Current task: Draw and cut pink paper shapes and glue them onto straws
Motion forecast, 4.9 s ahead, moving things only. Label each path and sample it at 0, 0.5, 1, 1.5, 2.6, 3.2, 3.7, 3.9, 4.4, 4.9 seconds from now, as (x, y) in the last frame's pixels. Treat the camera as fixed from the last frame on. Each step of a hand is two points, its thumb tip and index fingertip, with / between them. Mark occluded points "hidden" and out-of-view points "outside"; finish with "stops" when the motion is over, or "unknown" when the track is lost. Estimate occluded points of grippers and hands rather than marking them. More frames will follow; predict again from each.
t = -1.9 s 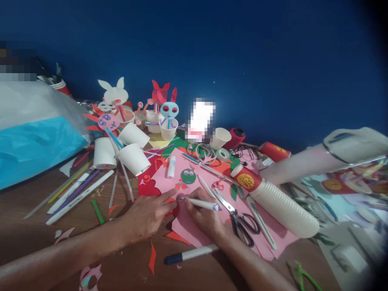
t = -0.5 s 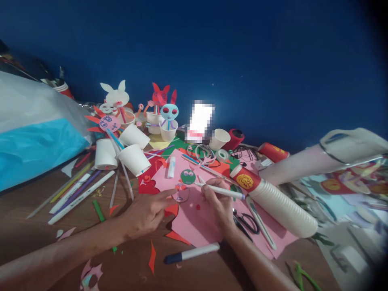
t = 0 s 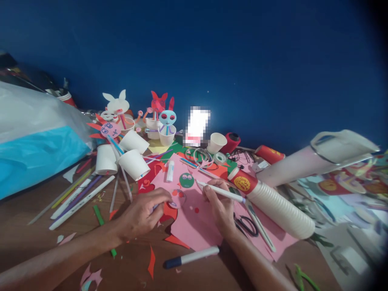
white marker with purple ends: (223, 192) (217, 204) (203, 205) (199, 206) (191, 209) (192, 209) (202, 208) (211, 206) (196, 197) (198, 198)
left hand: (162, 203)/(175, 203) (157, 209)/(172, 201) (157, 211)/(171, 202) (158, 209)/(173, 197) (161, 214)/(175, 208) (165, 216)/(174, 210) (159, 214)/(176, 208) stops
right hand: (208, 187)/(208, 189) (204, 192)/(200, 184) (195, 198)/(191, 190) (195, 200)/(187, 191) (192, 205)/(182, 199) (193, 206)/(182, 199) (195, 203)/(189, 197) (199, 201)/(190, 195) (187, 196)/(188, 195) (189, 196)/(189, 200)

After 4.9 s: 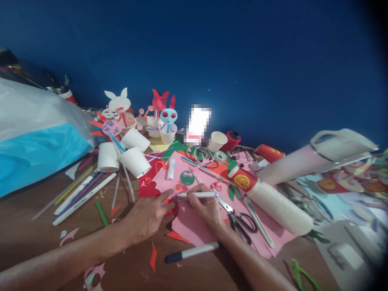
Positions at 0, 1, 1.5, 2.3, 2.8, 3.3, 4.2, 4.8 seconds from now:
white marker with purple ends: (198, 195) (204, 206) (204, 208) (196, 204) (192, 207) (198, 199) (212, 182) (212, 182)
purple marker cap: hidden (164, 198) (169, 196) (169, 199) (167, 203) (174, 199) (206, 166) (206, 166)
white marker with pale pink cap: hidden (203, 187) (203, 187) (203, 187) (203, 187) (203, 187) (203, 187) (210, 201)
left hand: (162, 211)/(174, 207) (164, 194)/(172, 193) (169, 192)/(175, 191) (174, 200)/(179, 200) (176, 202)/(182, 204) (180, 204)/(184, 190) (178, 197)/(181, 191) (177, 197)/(177, 197)
right hand: (190, 193)/(190, 196) (198, 203)/(194, 200) (199, 206)/(197, 205) (194, 200)/(193, 204) (192, 203)/(190, 207) (200, 193)/(199, 195) (217, 190)/(210, 182) (207, 198)/(208, 198)

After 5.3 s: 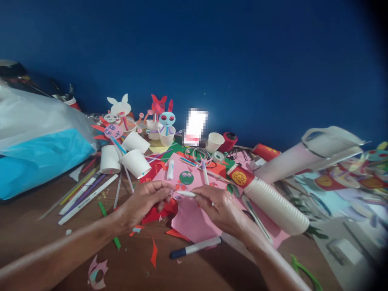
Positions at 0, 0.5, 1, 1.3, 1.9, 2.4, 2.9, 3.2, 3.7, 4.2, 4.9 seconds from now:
white marker with pale pink cap: (190, 195) (188, 198) (184, 202) (181, 205) (180, 178) (178, 176) (175, 188) (181, 189) (198, 171) (198, 157) (198, 173)
white marker with dark blue cap: (195, 247) (195, 247) (195, 247) (195, 247) (192, 250) (191, 209) (194, 192) (188, 199) (188, 191) (191, 185) (195, 179)
left hand: (172, 189)/(175, 190) (174, 194)/(177, 195) (175, 201)/(178, 200) (175, 201)/(179, 202) (164, 179)/(169, 177) (158, 181)/(166, 176) (160, 190)/(170, 181) (162, 188)/(170, 180) (178, 173)/(186, 166) (177, 163)/(183, 164) (174, 172)/(183, 164)
right hand: (198, 198)/(190, 195) (195, 200)/(188, 199) (191, 205)/(186, 207) (188, 208)/(182, 209) (195, 244)/(193, 239) (196, 210)/(184, 206) (192, 193)/(188, 192) (188, 199)/(183, 192) (194, 196)/(186, 184) unknown

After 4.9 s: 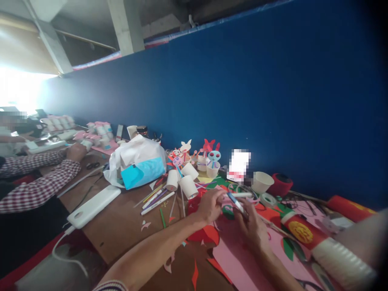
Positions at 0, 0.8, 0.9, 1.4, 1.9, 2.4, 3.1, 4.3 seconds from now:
white marker with pale pink cap: (241, 195) hidden hidden hidden hidden (202, 183) hidden hidden
left hand: (219, 198)/(227, 193) (183, 178)/(186, 180) (183, 179)/(186, 180) (184, 175)/(189, 176) (185, 177)/(190, 180) (185, 182)/(189, 184) (185, 178)/(189, 176) (232, 199)/(232, 201)
right hand: (237, 209)/(237, 199) (244, 213)/(241, 203) (243, 213)/(240, 203) (243, 213)/(239, 205) (241, 213)/(237, 209) stops

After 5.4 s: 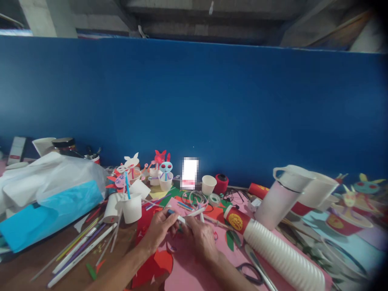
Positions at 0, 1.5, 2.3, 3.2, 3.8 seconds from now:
white marker with dark blue cap: (181, 219) (198, 230) (203, 217) (204, 215) (209, 210)
white glue stick: (169, 215) (169, 215) (169, 215) (170, 207) (165, 207)
left hand: (179, 213)/(177, 219) (179, 219)/(178, 229) (169, 211)/(168, 212) (173, 212)/(171, 209) (167, 212)/(165, 201)
right hand: (186, 225)/(185, 229) (181, 226)/(182, 225) (195, 209)/(194, 203) (201, 207)/(189, 209) (200, 206)/(198, 205)

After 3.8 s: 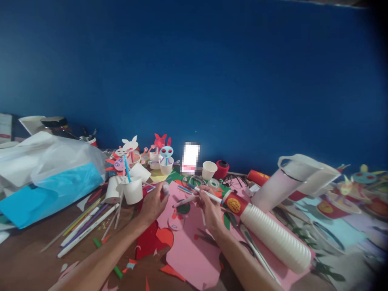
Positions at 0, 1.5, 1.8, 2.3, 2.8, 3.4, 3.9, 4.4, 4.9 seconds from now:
pink paper face cutout: (176, 221) (176, 221) (176, 221) (177, 223) (177, 218) (176, 217) (179, 206) (183, 204) (184, 202)
white marker with dark blue cap: (210, 195) hidden (201, 195) (203, 200) (202, 199) (202, 200) (199, 196) (201, 195) (202, 194)
white glue stick: (166, 190) (177, 194) (172, 193) (164, 192) (164, 192) (164, 192) hidden hidden hidden
left hand: (167, 195)/(166, 185) (182, 199)/(187, 203) (178, 197)/(179, 204) (174, 214)/(170, 214) (170, 219)/(167, 219) (174, 214)/(168, 217) (178, 205)/(173, 206) stops

